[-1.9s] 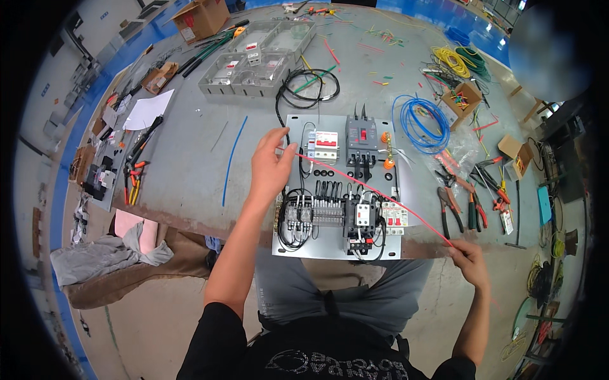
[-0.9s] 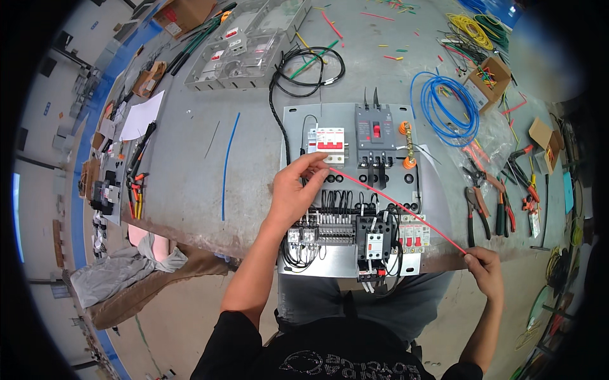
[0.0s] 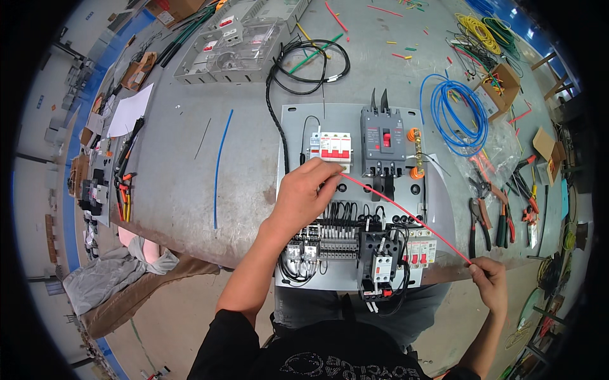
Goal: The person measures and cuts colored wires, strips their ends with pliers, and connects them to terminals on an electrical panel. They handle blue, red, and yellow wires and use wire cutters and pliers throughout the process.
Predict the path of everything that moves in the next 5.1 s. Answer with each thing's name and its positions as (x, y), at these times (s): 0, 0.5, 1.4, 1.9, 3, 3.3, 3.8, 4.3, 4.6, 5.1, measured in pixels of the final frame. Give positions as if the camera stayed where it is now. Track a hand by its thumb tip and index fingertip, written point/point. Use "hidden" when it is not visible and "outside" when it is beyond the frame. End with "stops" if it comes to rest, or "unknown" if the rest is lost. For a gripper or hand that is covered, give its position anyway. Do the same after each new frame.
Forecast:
red wire: (409, 213) (409, 210) (393, 201) (387, 191) (392, 204) (398, 221) (410, 220) stops
left hand: (337, 178)/(340, 169) (335, 170)/(338, 161) (319, 156)/(313, 134) (315, 141)/(314, 133) (324, 156)/(319, 150) (333, 188)/(334, 182) (333, 187)/(335, 180) stops
right hand: (472, 268)/(471, 269) (468, 265)/(466, 266) (457, 262)/(456, 259) (454, 261)/(454, 260) (449, 261)/(449, 256) (448, 260)/(451, 252) (435, 240)/(435, 230) (434, 238)/(433, 230) (433, 238)/(433, 232) (426, 236)/(426, 231)

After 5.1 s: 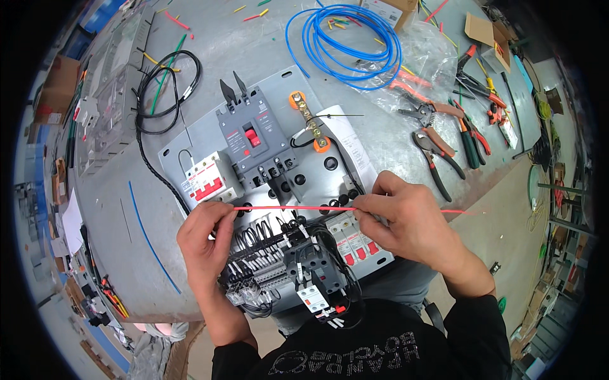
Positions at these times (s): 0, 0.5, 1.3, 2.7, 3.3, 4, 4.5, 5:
red wire: (335, 209) (333, 209) (323, 207) (498, 357) (505, 329) (323, 324) (326, 267) (286, 281)
short yellow wire: hidden hidden hidden (418, 19) (418, 19) (418, 19) outside (340, 215)
left hand: (231, 216)/(228, 210) (231, 215)/(227, 210) (236, 214)/(232, 209) (466, 353)/(485, 332) (475, 346)/(484, 336) (348, 334)/(363, 324) (335, 280)/(349, 270) (293, 312)/(311, 305)
right hand: (366, 218)/(364, 211) (364, 217)/(362, 208) (367, 214)/(362, 206) (491, 373)/(487, 368) (506, 334)/(505, 326) (427, 24)/(428, 22) (442, 9)/(439, 10) (416, 280)/(410, 275)

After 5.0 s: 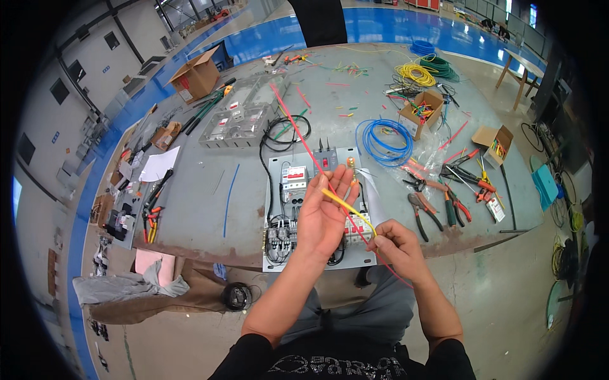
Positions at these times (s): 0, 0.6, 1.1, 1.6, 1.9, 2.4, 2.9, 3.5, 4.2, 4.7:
red wire: (324, 174) (311, 182) (313, 169) (336, 187) (355, 204) (341, 207) (345, 216) (315, 154) (375, 167) (391, 171)
short yellow wire: (351, 209) (345, 216) (341, 207) (349, 194) (347, 187) (333, 193) (294, 176) hidden hidden hidden
black-handled wire cutters: (421, 210) (421, 210) (421, 210) (421, 210) (421, 210) (421, 210) (421, 210) (512, 221) (378, 191) (389, 192)
left hand: (321, 179)/(328, 174) (306, 189)/(313, 182) (309, 168)/(315, 162) (317, 155)/(319, 146) (364, 268)/(383, 258) (355, 249)/(360, 245) (330, 215)/(341, 212) (302, 153)/(305, 146) (370, 167)/(368, 164) (386, 173)/(382, 171)
right hand: (379, 238)/(377, 239) (367, 249)/(368, 249) (365, 247)/(365, 245) (368, 240)/(372, 238) (369, 235)/(372, 235) (352, 225)/(354, 226) (418, 223)/(434, 212) (501, 222)/(487, 211) (373, 204)/(380, 184) (383, 204)/(392, 186)

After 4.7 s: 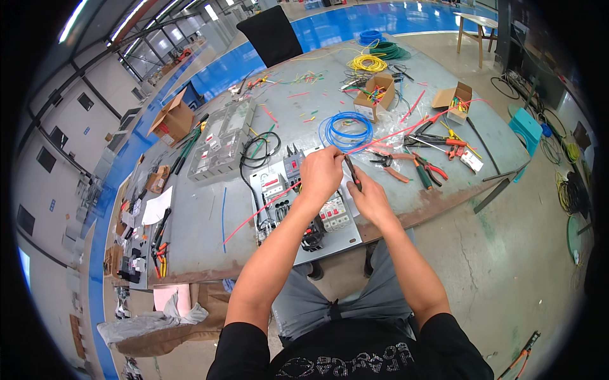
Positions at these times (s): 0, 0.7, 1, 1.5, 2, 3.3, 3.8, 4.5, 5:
red wire: (346, 153) (345, 165) (368, 156) (367, 160) (272, 189) (264, 241) stops
short yellow wire: hidden hidden (347, 138) (335, 155) stops
black-handled wire cutters: (353, 173) (368, 177) (375, 175) (379, 175) (385, 191) (370, 233) (314, 276) (319, 286) (315, 308)
left hand: (341, 155)/(339, 155) (344, 142)/(342, 139) (365, 147)/(361, 139) (366, 164)/(364, 161) (321, 166)/(322, 159) (256, 233)/(267, 228) (251, 221)/(259, 213) (248, 212)/(256, 205) (248, 217)/(257, 210)
right hand: (350, 184)/(356, 167) (363, 190)/(369, 187) (369, 187)/(373, 186) (374, 189)/(377, 191) (388, 197)/(398, 194) (355, 242)/(357, 242) (304, 289)/(311, 287) (311, 297)/(316, 291) (319, 305)/(306, 297)

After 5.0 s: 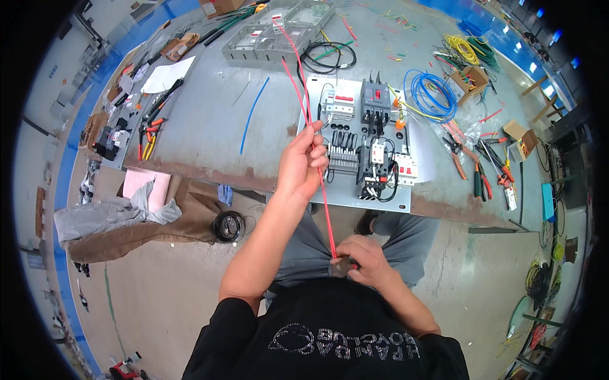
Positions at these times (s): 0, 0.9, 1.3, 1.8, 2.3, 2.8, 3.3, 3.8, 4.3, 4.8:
red wire: (317, 160) (295, 127) (287, 98) (403, 158) (422, 153) (358, 175) (355, 167) stops
black-handled wire cutters: (343, 267) (356, 260) (345, 262) (441, 185) (449, 166) (443, 165) (439, 164) stops
left hand: (309, 126)/(320, 122) (274, 75)/(289, 71) (280, 75)/(297, 73) (401, 166)/(404, 170) (421, 160)/(419, 157) (417, 163)/(419, 156) (414, 160)/(415, 159) (413, 162)/(416, 160) (408, 163)/(412, 158) (405, 163)/(411, 157)
right hand: (345, 264)/(340, 252) (341, 263)/(346, 260) (341, 265)/(343, 261) (434, 201)/(435, 176) (445, 178)/(453, 154) (439, 174)/(443, 158) (434, 169)/(433, 167) stops

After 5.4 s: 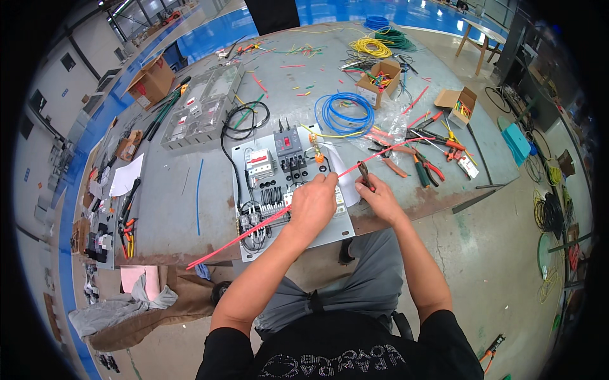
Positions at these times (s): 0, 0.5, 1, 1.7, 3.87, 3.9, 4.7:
red wire: (284, 211) (282, 211) (282, 212) (282, 212) (324, 259) (322, 259) (315, 257)
black-handled wire cutters: (366, 177) (365, 177) (365, 177) (365, 176) (433, 205) (433, 204) (433, 195)
left hand: (331, 186)/(331, 184) (330, 185)/(330, 183) (331, 185)/(330, 184) (329, 185)/(329, 185) (259, 293)/(261, 289) (257, 292)/(260, 289) (244, 282)/(248, 281)
right hand: (358, 186)/(361, 185) (358, 185)/(362, 185) (358, 185)/(361, 185) (357, 181)/(362, 185) (416, 194)/(414, 200) (415, 193)/(414, 199) (416, 189)/(415, 193)

